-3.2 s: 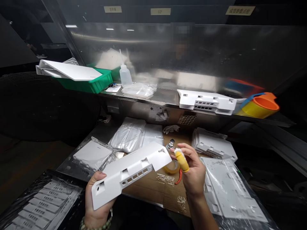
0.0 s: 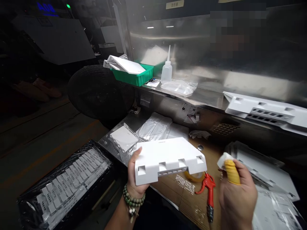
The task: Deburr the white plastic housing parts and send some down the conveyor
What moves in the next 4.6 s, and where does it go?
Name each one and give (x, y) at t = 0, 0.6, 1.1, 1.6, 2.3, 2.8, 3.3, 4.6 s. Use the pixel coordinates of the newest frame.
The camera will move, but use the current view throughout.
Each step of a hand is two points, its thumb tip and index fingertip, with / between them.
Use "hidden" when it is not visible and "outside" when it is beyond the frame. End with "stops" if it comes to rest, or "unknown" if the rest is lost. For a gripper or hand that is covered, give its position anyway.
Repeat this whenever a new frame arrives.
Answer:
white plastic housing: (169, 160) (168, 164) (175, 166) (182, 165) (173, 153) (171, 152) (171, 150) (159, 174)
small white wipe: (224, 160) (210, 159) (230, 163) (221, 162) (212, 157) (160, 181) (171, 174) (204, 146)
left hand: (141, 148)/(152, 143) (122, 157)/(146, 148) (161, 164)/(159, 159) (165, 169)/(168, 165) (155, 143)/(163, 140) (161, 141)/(159, 133) (157, 142)/(154, 132) (133, 164)/(132, 147)
right hand: (220, 162)/(225, 158) (208, 161)/(203, 155) (233, 164)/(229, 161) (227, 163)/(216, 165) (213, 166)/(215, 158) (167, 183)/(162, 180) (176, 178)/(172, 175) (209, 151)/(204, 146)

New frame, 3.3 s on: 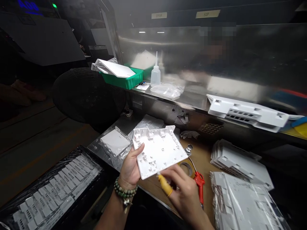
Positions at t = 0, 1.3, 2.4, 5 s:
white plastic housing: (159, 151) (149, 176) (151, 181) hidden
small white wipe: (159, 175) (189, 145) (158, 155) (186, 171)
red air blow gun: (200, 182) (200, 182) (200, 182) (205, 191)
left hand: (146, 144)/(143, 135) (123, 167)/(122, 150) (153, 173)/(151, 156) unknown
right hand: (164, 178)/(160, 176) (193, 150)/(189, 146) (167, 161)/(165, 159) (205, 192)/(202, 187)

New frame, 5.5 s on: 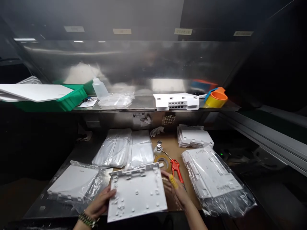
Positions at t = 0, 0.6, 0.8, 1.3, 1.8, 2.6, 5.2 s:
white plastic housing: (137, 192) (174, 174) (174, 174) (146, 163) (148, 163) (145, 159) hidden
clear plastic bag: (141, 148) (141, 148) (141, 147) (138, 148) (138, 148) (135, 148) hidden
left hand: (117, 190)/(120, 189) (142, 161)/(142, 158) (141, 158)/(141, 155) (142, 155)/(142, 155) (142, 155)/(142, 154) (144, 152)/(146, 147) unknown
right hand: (168, 175)/(164, 174) (201, 188)/(195, 182) (202, 191)/(198, 185) (155, 171)/(158, 164) (156, 175)/(159, 168) (153, 174)/(157, 165) unknown

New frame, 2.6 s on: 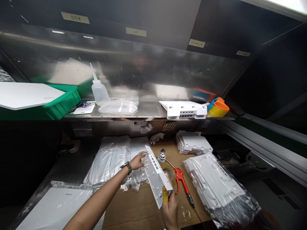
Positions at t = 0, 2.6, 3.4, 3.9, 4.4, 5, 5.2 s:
white plastic housing: (157, 175) hidden hidden (68, 216) stops
white plastic housing: hidden hidden (276, 174) (188, 206) (174, 201) (188, 203) (178, 202)
clear plastic bag: (138, 160) hidden hidden (71, 222) stops

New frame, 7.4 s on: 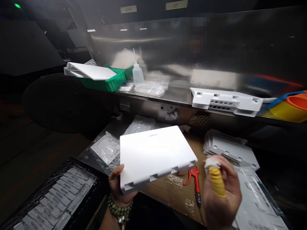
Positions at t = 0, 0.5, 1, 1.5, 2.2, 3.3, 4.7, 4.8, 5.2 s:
white plastic housing: (156, 157) (160, 166) (164, 167) (171, 166) (168, 168) (144, 154) (146, 157) stops
small white wipe: (211, 164) (204, 156) (205, 160) (214, 162) (208, 160) (179, 144) (158, 152) (163, 146) (183, 133)
right hand: (210, 170)/(215, 162) (205, 160)/(200, 151) (204, 164)/(204, 157) (220, 162)/(209, 159) (211, 161)/(205, 158) (178, 146)/(180, 144) (162, 154)/(158, 154) (166, 150)/(162, 151) (187, 136)/(186, 135)

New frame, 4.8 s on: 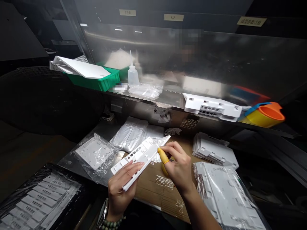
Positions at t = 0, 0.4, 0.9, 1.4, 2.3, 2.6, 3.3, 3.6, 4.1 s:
white plastic housing: (140, 160) (142, 161) (142, 162) (152, 154) (142, 153) (141, 155) (132, 159) (133, 164) (135, 177)
small white wipe: (158, 148) (177, 135) (186, 150) (168, 165) (128, 186) (145, 180) (173, 160) (174, 159) (175, 142)
left hand: (137, 173)/(144, 166) (134, 172)/(137, 166) (134, 169)/(135, 163) (125, 147)/(141, 145) (132, 147)/(132, 139) (129, 147)/(139, 144) (109, 156)/(123, 141) (109, 160)/(124, 147) (109, 173)/(112, 154)
right hand: (161, 152)/(157, 153) (181, 139)/(179, 137) (188, 151)/(184, 147) (170, 169)/(168, 163) (136, 191)/(131, 187) (150, 183)/(146, 183) (179, 164)/(174, 160) (178, 162)/(173, 160) (178, 144)/(174, 142)

